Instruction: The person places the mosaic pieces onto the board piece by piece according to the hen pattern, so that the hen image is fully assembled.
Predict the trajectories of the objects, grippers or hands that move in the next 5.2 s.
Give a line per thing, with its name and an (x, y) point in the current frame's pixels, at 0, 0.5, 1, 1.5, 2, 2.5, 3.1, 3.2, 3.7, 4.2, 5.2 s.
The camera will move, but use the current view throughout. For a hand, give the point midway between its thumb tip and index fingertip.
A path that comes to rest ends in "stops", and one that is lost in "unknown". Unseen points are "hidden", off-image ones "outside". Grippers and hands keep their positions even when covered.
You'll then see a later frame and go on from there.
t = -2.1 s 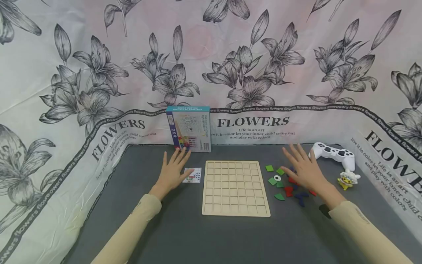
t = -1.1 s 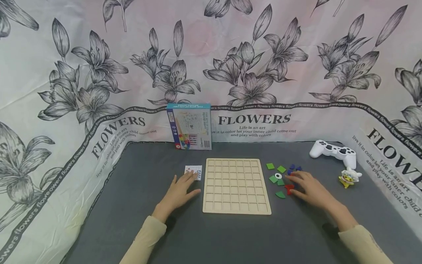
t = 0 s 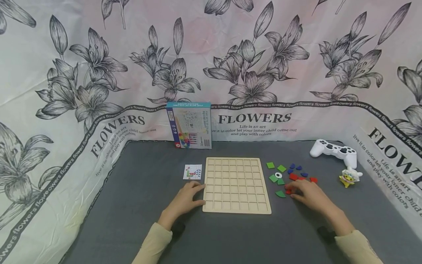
small red triangle tile: (289, 192) (287, 193) (282, 191) (268, 185) (249, 182) (235, 180) (217, 176) (215, 176) (212, 174) stops
right hand: (289, 191) (290, 192) (285, 190) (271, 185) (252, 182) (237, 179) (221, 174) (219, 174) (216, 173) (216, 174) (235, 171)

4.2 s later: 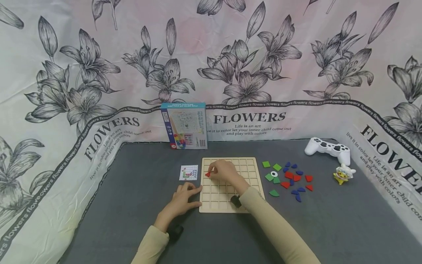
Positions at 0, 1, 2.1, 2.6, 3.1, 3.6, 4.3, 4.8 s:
red trapezoid tile: (285, 185) (285, 185) (285, 185) (285, 185) (285, 185) (280, 181) (257, 176) (244, 175)
right hand: (213, 174) (231, 171) (272, 180) (286, 186) (287, 185) (281, 182) (259, 177) (246, 175)

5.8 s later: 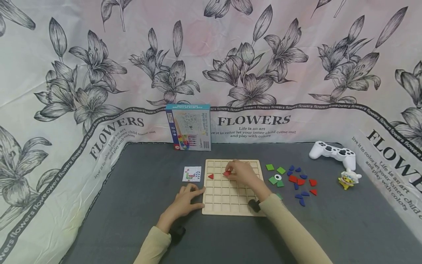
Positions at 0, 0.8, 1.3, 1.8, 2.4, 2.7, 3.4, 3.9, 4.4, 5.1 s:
red trapezoid tile: (227, 174) (220, 170) stops
right hand: (229, 174) (223, 169) (222, 169) (223, 169) (231, 169) (242, 169) (270, 173) (279, 176) stops

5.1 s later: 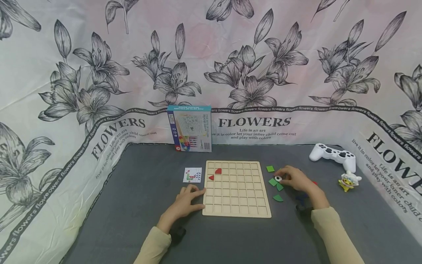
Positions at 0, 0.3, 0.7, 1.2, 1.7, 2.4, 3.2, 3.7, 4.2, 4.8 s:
round white eye tile: (278, 178) (274, 177) (264, 176) (247, 175) (233, 175) (221, 176) (218, 177) stops
right hand: (279, 178) (275, 177) (265, 176) (248, 175) (234, 175) (222, 176) (221, 177) (236, 174) (256, 170) (269, 168)

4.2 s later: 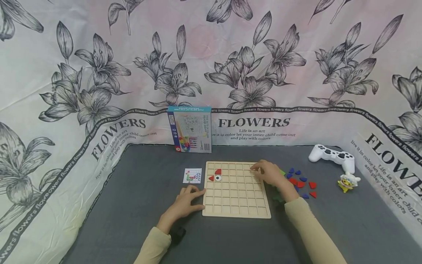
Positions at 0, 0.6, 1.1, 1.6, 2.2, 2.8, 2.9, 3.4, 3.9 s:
light green square tile: (270, 169) (270, 169) (270, 170) (261, 171) (245, 175) (227, 179) (225, 180) (217, 184) (218, 184)
right hand: (255, 171) (268, 169) (271, 169) (263, 169) (247, 175) (229, 179) (227, 180) (220, 183) (222, 184)

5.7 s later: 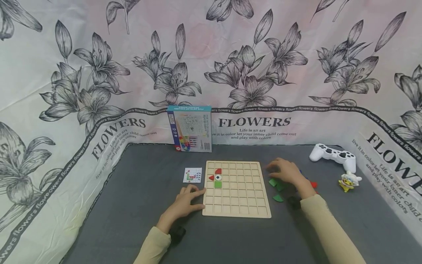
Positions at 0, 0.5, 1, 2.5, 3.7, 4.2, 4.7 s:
light green square tile: (281, 172) (281, 172) (281, 173) (244, 181) (218, 191) stops
right hand: (271, 171) (280, 172) (283, 174) (245, 181) (220, 191) (225, 191) (238, 190)

